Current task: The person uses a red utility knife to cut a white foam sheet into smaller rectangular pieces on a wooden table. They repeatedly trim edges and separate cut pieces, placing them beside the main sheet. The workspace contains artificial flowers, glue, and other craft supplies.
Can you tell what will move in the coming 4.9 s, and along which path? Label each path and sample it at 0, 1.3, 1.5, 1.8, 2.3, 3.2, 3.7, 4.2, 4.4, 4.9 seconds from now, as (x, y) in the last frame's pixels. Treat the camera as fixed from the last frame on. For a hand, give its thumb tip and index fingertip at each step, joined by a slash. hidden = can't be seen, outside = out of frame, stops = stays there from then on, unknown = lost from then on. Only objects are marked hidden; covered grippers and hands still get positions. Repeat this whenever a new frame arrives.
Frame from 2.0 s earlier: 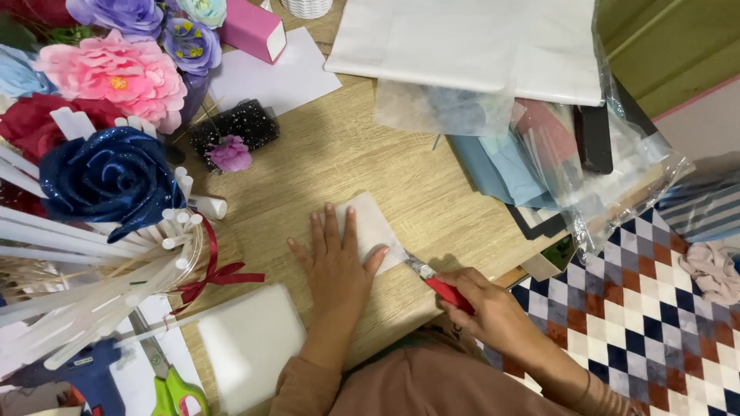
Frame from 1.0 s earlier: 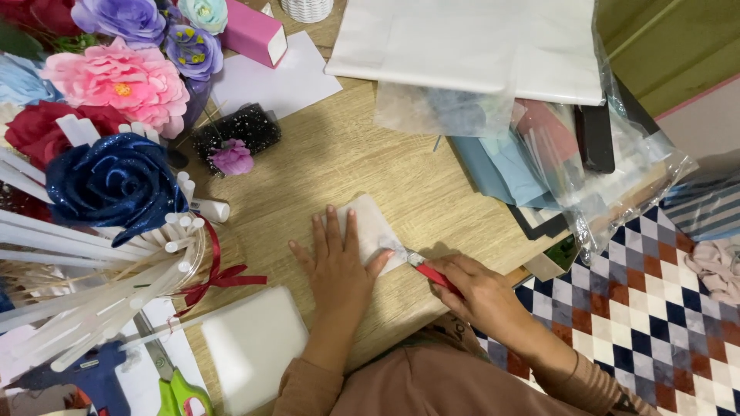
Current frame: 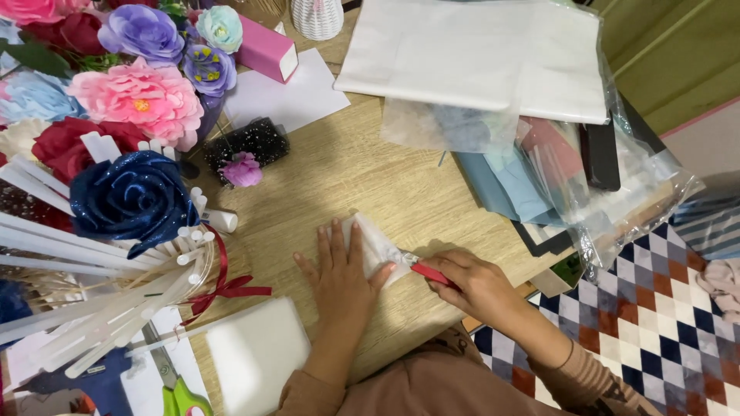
red utility knife: (425, 270) (436, 252) (429, 255) (414, 246) (428, 244) (421, 230) (429, 213) (444, 209) stops
left hand: (393, 265)/(353, 227) (392, 264)/(350, 228) (393, 263)/(350, 228) (393, 264)/(350, 228) (393, 265)/(349, 229) (392, 266)/(349, 229) (392, 266)/(349, 229) (392, 263)/(350, 224) (389, 261)/(350, 222) (303, 307)/(298, 295)
right hand: (430, 281)/(421, 262) (446, 263)/(433, 246) (434, 265)/(420, 249) (419, 254)/(406, 238) (435, 253)/(423, 237) (427, 240)/(415, 225) (431, 225)/(423, 208) (379, 234)/(373, 209) (366, 236)/(361, 207) (376, 233)/(373, 209)

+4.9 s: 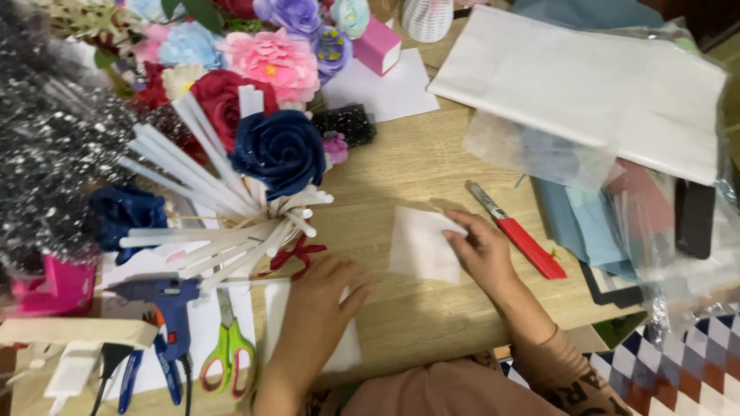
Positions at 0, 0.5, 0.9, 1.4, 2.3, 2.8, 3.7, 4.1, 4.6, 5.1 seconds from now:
small folded white sheet: (424, 244) (378, 328) (314, 322) hidden hidden hidden hidden hidden hidden hidden
stack of white square sheets: (312, 329) (306, 326) (309, 327) (317, 321) (377, 328) (382, 204) (358, 200) stops
left hand: (369, 288)/(367, 275) (249, 323)/(249, 311) (295, 325)/(254, 302) (304, 329)/(265, 286) (350, 329)/(337, 273) (417, 299)/(425, 290) (408, 283)/(418, 273) (408, 282)/(420, 272) (388, 266)/(393, 257) (400, 271)/(406, 264)
right hand: (446, 236)/(448, 212) (398, 302)/(387, 284) (325, 309)/(315, 279) (327, 315)/(336, 275) (397, 322)/(387, 291) (396, 193)/(393, 179) (373, 219)/(362, 189) (374, 228)/(361, 192) (528, 185)/(534, 141) (563, 168)/(561, 165)

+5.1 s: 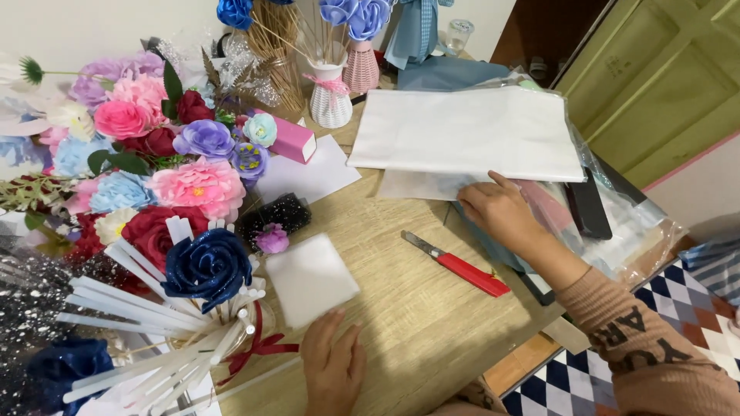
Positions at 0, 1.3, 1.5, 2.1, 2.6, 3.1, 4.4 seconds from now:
red utility knife: (456, 265) (456, 265) (456, 265) (445, 261) (448, 261) (457, 242) (446, 242)
long translucent white sheet: (437, 187) (416, 329) (407, 323) (410, 315) (412, 317) (399, 273) (403, 285)
left hand: (356, 335)/(358, 327) (391, 369)/(381, 339) (362, 341)/(349, 315) (383, 309)/(371, 292) (385, 306)/(381, 306) (375, 285)/(363, 269) (408, 312)/(396, 280)
right hand: (466, 202)/(463, 200) (447, 301)/(433, 288) (416, 286)/(404, 275) (433, 269)/(431, 247) (454, 277)/(452, 255) (463, 264)/(467, 232) (453, 262)/(456, 237)

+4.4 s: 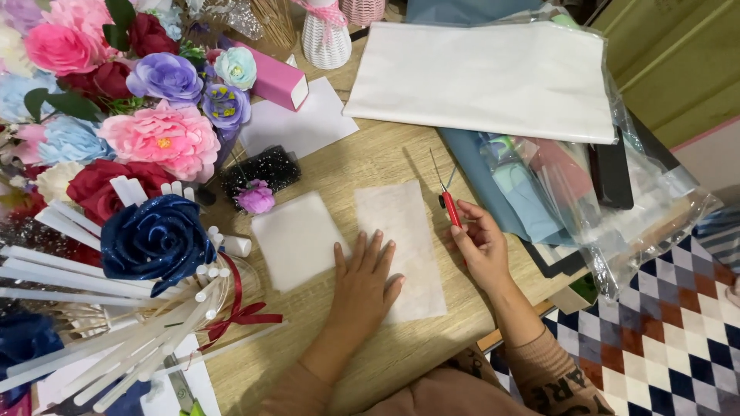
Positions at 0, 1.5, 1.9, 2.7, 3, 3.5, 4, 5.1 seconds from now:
left hand: (403, 279)/(392, 245) (366, 256)/(361, 242) (368, 259)/(363, 249) (367, 258)/(364, 251) (370, 260)/(364, 246) (374, 264)/(367, 248) (374, 266)/(368, 251) (381, 273)/(369, 252)
right hand: (455, 228)/(461, 201) (389, 277)/(389, 239) (388, 276)/(389, 238) (388, 275)/(387, 237) (389, 275)/(388, 238) (389, 274)/(389, 238) (394, 267)/(396, 242) (403, 256)/(402, 243)

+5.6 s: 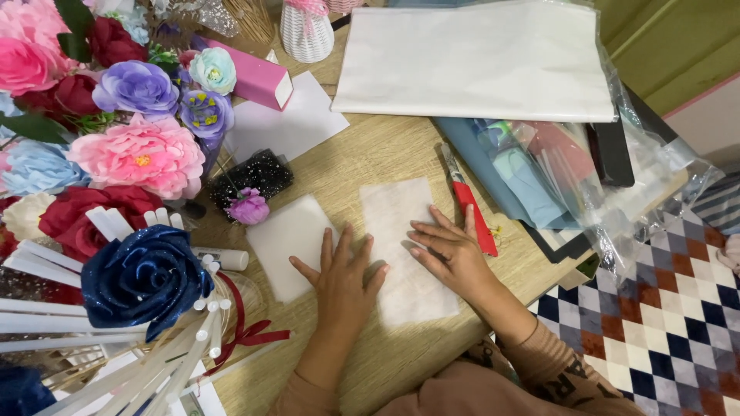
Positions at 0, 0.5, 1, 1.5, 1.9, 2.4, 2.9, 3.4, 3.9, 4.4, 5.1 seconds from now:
red utility knife: (467, 202) (467, 202) (467, 202) (467, 202) (467, 202) (467, 202) (467, 202) (467, 202) (467, 202) (467, 202) (479, 228)
left hand: (385, 267)/(371, 241) (383, 265)/(370, 239) (420, 295)/(399, 249) (418, 289)/(400, 247) (414, 287)/(400, 245) (355, 257)/(362, 243) (384, 280)/(380, 257) (383, 280)/(379, 255) (413, 261)/(401, 229) (416, 252)/(398, 216) (420, 252)/(410, 217)
right hand: (410, 253)/(407, 238) (411, 245)/(409, 223) (387, 177)/(377, 157) (383, 188)/(383, 179) (384, 186)/(382, 178) (385, 187)/(386, 179) (384, 186)/(384, 177) (384, 187)/(385, 177) (384, 188)/(385, 177) (383, 180)/(382, 163) (479, 253)/(483, 216)

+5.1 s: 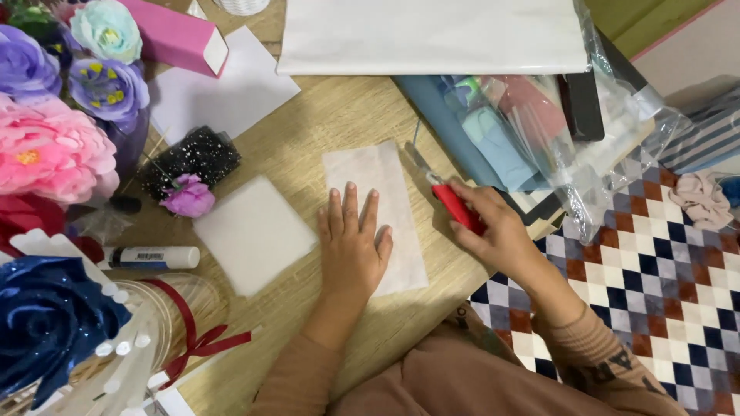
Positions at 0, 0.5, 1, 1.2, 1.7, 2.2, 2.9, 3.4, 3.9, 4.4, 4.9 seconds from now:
red utility knife: (449, 200) (469, 320) (462, 322) (445, 320) (442, 308) (462, 317) (457, 314) (456, 303) (449, 299) (457, 301) (455, 293)
left hand: (388, 230)/(374, 192) (387, 228)/(374, 193) (388, 229)/(374, 192) (392, 229)/(375, 192) (403, 233)/(378, 191) (402, 233)/(378, 191) (404, 235)/(378, 191) (405, 236)/(379, 192) (410, 242)/(378, 192) stops
right hand: (450, 226)/(452, 186) (490, 345)/(466, 308) (470, 348)/(462, 307) (454, 349)/(446, 308) (448, 339)/(447, 295) (473, 341)/(467, 303) (472, 333)/(458, 301) (471, 324)/(459, 291) (464, 326)/(451, 286) (471, 326)/(460, 288) (465, 310)/(454, 284)

